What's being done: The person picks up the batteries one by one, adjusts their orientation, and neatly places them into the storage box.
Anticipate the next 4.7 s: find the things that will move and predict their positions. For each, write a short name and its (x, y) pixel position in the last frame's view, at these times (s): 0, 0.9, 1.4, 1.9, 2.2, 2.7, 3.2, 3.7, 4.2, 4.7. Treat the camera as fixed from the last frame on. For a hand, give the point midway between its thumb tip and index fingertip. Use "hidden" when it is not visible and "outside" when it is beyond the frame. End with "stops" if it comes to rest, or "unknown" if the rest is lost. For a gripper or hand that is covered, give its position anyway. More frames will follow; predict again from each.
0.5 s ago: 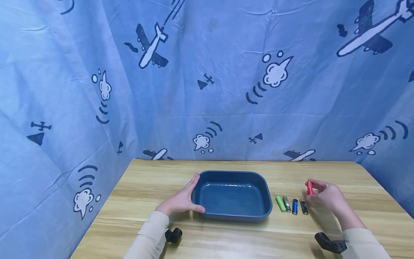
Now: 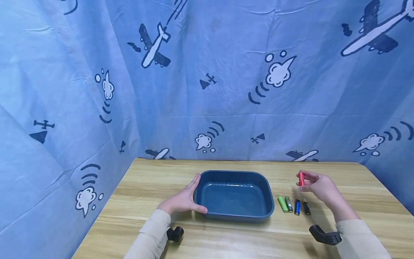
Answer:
red battery: (301, 179) (284, 167) (278, 164) (271, 164) (268, 163) (260, 163) (251, 162) (246, 162) (243, 163) (239, 164)
right hand: (305, 180) (288, 167) (281, 165) (276, 164) (272, 163) (265, 163) (257, 163) (252, 162) (248, 162) (244, 163)

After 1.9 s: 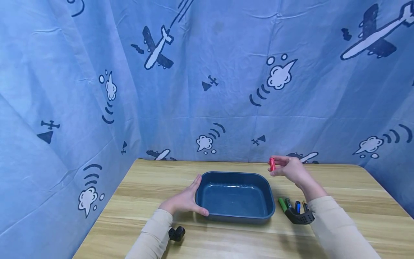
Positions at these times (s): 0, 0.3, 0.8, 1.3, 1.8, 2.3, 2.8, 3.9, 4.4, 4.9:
red battery: (272, 165) (269, 164) (261, 164) (252, 163) (248, 163) (245, 164) (241, 165) (230, 168) (226, 173) (220, 178)
right hand: (276, 166) (273, 165) (266, 164) (258, 164) (253, 163) (249, 163) (245, 164) (235, 169) (231, 174) (224, 179)

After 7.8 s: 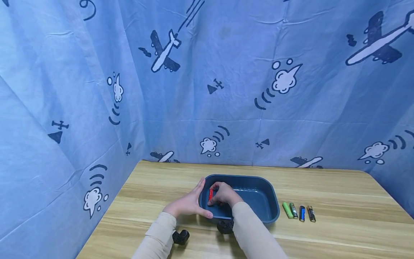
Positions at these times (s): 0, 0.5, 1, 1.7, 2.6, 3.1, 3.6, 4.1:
right hand: (216, 197) (216, 196) (219, 186) (297, 180) (311, 199) (315, 210) (315, 214) (315, 215)

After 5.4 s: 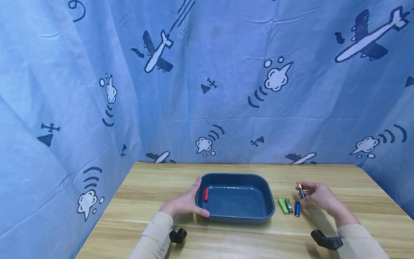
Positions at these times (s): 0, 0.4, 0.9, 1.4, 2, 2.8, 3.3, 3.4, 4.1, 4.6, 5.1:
black and gold battery: (301, 191) (295, 184) (288, 179) (281, 176) (274, 173) (263, 170) (257, 168) (256, 168) (246, 170) (240, 170) (236, 172)
right hand: (306, 193) (300, 186) (292, 181) (285, 177) (277, 174) (267, 171) (262, 169) (260, 169) (251, 170) (246, 170) (242, 172)

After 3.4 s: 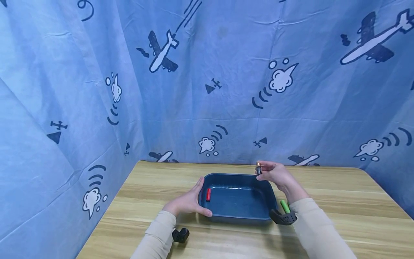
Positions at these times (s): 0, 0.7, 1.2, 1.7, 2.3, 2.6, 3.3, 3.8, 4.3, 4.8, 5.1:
black and gold battery: (259, 169) (249, 170) (243, 171) (239, 173) (232, 176) (229, 178) (217, 177) (215, 181) (214, 187) (213, 190) (213, 193)
right hand: (263, 170) (254, 171) (249, 171) (245, 173) (238, 177) (235, 177) (224, 178) (220, 180) (219, 187) (219, 190) (218, 193)

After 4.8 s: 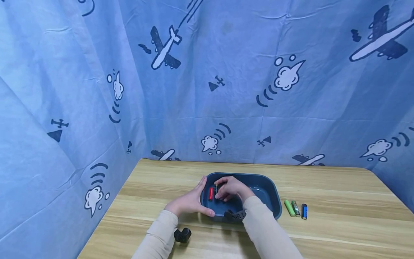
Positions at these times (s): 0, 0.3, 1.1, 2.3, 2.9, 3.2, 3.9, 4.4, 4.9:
blue battery: (304, 212) (304, 212) (304, 212) (304, 212) (304, 212) (304, 212) (307, 210) (307, 210) (308, 200)
right hand: (222, 190) (221, 192) (220, 194) (253, 165) (306, 195) (308, 202) (310, 211) (309, 212) (311, 202)

